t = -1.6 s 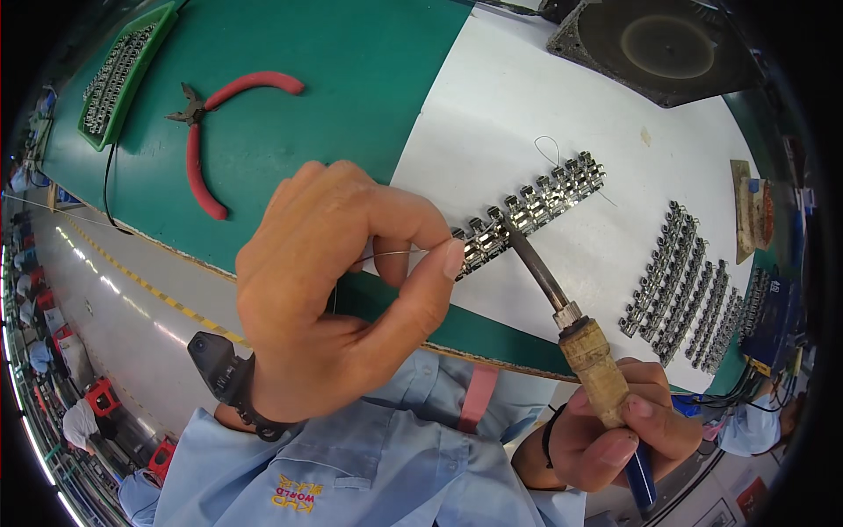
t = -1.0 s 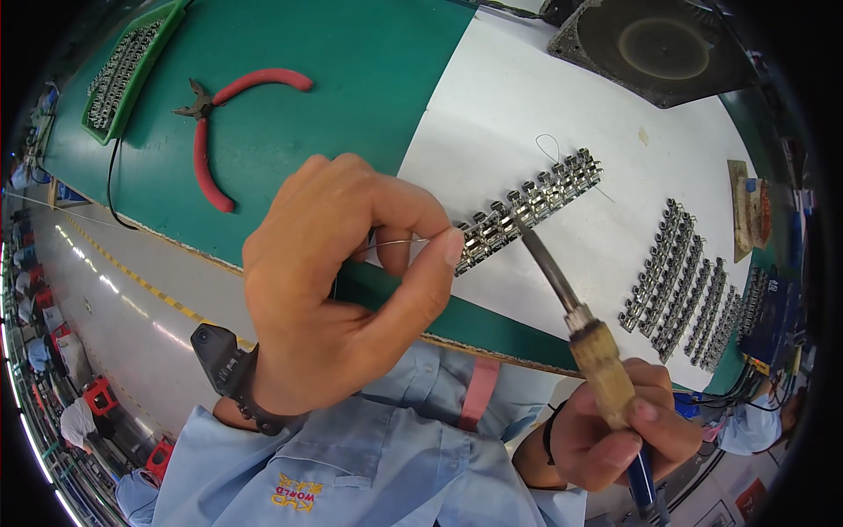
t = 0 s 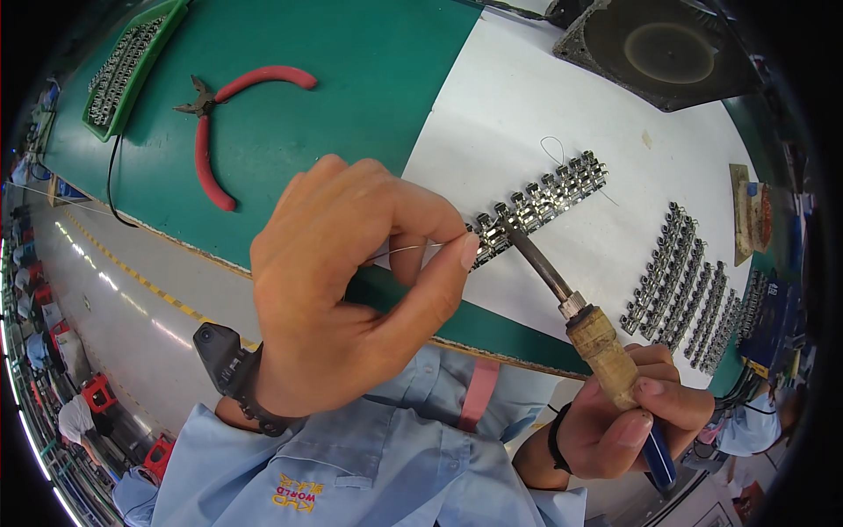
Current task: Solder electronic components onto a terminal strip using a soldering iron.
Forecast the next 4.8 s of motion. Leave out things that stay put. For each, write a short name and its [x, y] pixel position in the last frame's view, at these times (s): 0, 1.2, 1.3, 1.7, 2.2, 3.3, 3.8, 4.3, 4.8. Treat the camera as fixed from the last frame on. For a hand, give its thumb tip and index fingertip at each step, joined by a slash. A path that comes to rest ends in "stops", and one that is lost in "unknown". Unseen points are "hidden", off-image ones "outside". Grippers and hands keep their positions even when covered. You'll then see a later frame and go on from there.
soldering iron with tan grip and blue handle: [591, 332] [587, 356] [584, 353] [575, 345] [573, 343] [585, 336] [596, 352] [573, 360] [564, 363]
thin solder wire: [415, 246] [398, 254] [396, 253] [400, 249] [380, 251] [406, 253] [373, 267] [390, 267] [388, 268]
left hand: [436, 243]/[430, 243] [427, 259]/[417, 263] [426, 256]/[416, 259] [425, 254]/[417, 253] [410, 247]/[398, 247] [417, 249]/[413, 249] [406, 262]/[387, 257] [415, 262]/[404, 261] [415, 258]/[410, 262]
right hand: [640, 421]/[655, 383] [631, 451]/[647, 410] [628, 453]/[645, 407] [612, 450]/[638, 404] [610, 444]/[636, 403] [640, 426]/[647, 396] [645, 440]/[655, 406] [612, 464]/[637, 418] [591, 464]/[623, 424]

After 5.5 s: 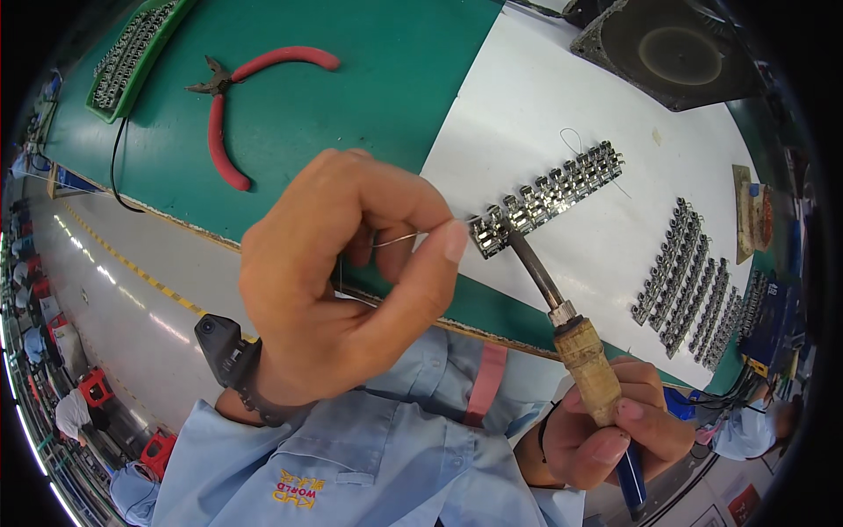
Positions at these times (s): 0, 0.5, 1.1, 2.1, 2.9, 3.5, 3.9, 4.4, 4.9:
soldering iron with tan grip and blue handle: [577, 340] [591, 362] [591, 354] [586, 344] [638, 359] [610, 346] [606, 337] stops
thin solder wire: [406, 237] [411, 246] [417, 252] [402, 232] [497, 252] [464, 227] [474, 228] [487, 225] [475, 238]
terminal strip with metal components: [548, 198] [548, 198] [548, 198] [548, 198] [584, 188] stops
left hand: [435, 231]/[430, 226] [440, 241]/[428, 239] [447, 243]/[440, 247] [430, 237]/[414, 213] [492, 246]/[499, 239] [474, 221]/[470, 217] [485, 220]/[482, 216] [494, 214]/[492, 212] [484, 228]/[483, 226]
right hand: [608, 450]/[637, 407] [623, 464]/[647, 421] [632, 455]/[648, 414] [635, 445]/[649, 404] [663, 453]/[677, 410] [652, 442]/[662, 403] [646, 437]/[659, 396] [644, 437]/[658, 393] [636, 437]/[653, 394]

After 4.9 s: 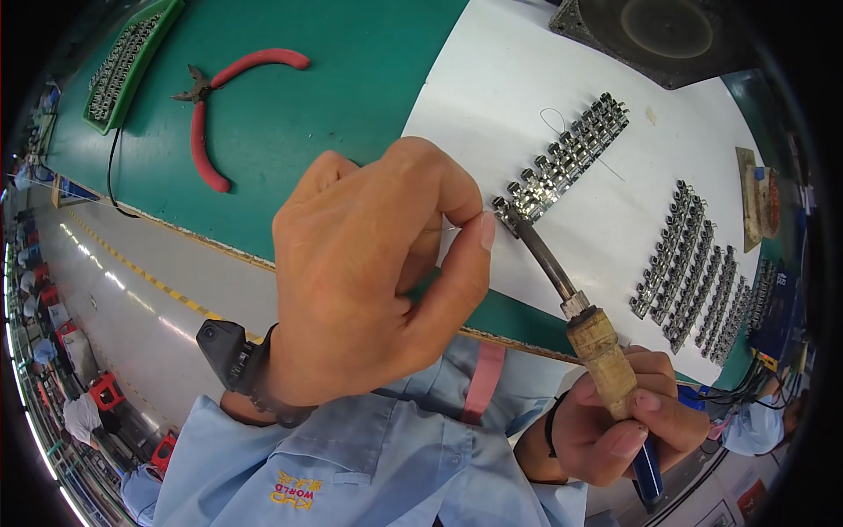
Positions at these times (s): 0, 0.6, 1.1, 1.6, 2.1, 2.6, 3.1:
soldering iron with tan grip and blue handle: [591, 332] [588, 334] [603, 346] [589, 343] [586, 337] [610, 349] [649, 337]
thin solder wire: [449, 228] [439, 315] [449, 258] [449, 250] [453, 240] [389, 204] [461, 209]
left hand: [460, 217]/[456, 214] [457, 250]/[472, 257] [444, 246]/[448, 250] [448, 244]/[448, 252] [456, 234]/[456, 241] [435, 195]/[417, 167] [487, 232]/[471, 186]
right hand: [630, 444]/[652, 395] [628, 441]/[651, 396] [640, 454]/[656, 412] [624, 453]/[650, 406] [626, 446]/[649, 403] [645, 458]/[660, 410] [672, 452]/[692, 396]

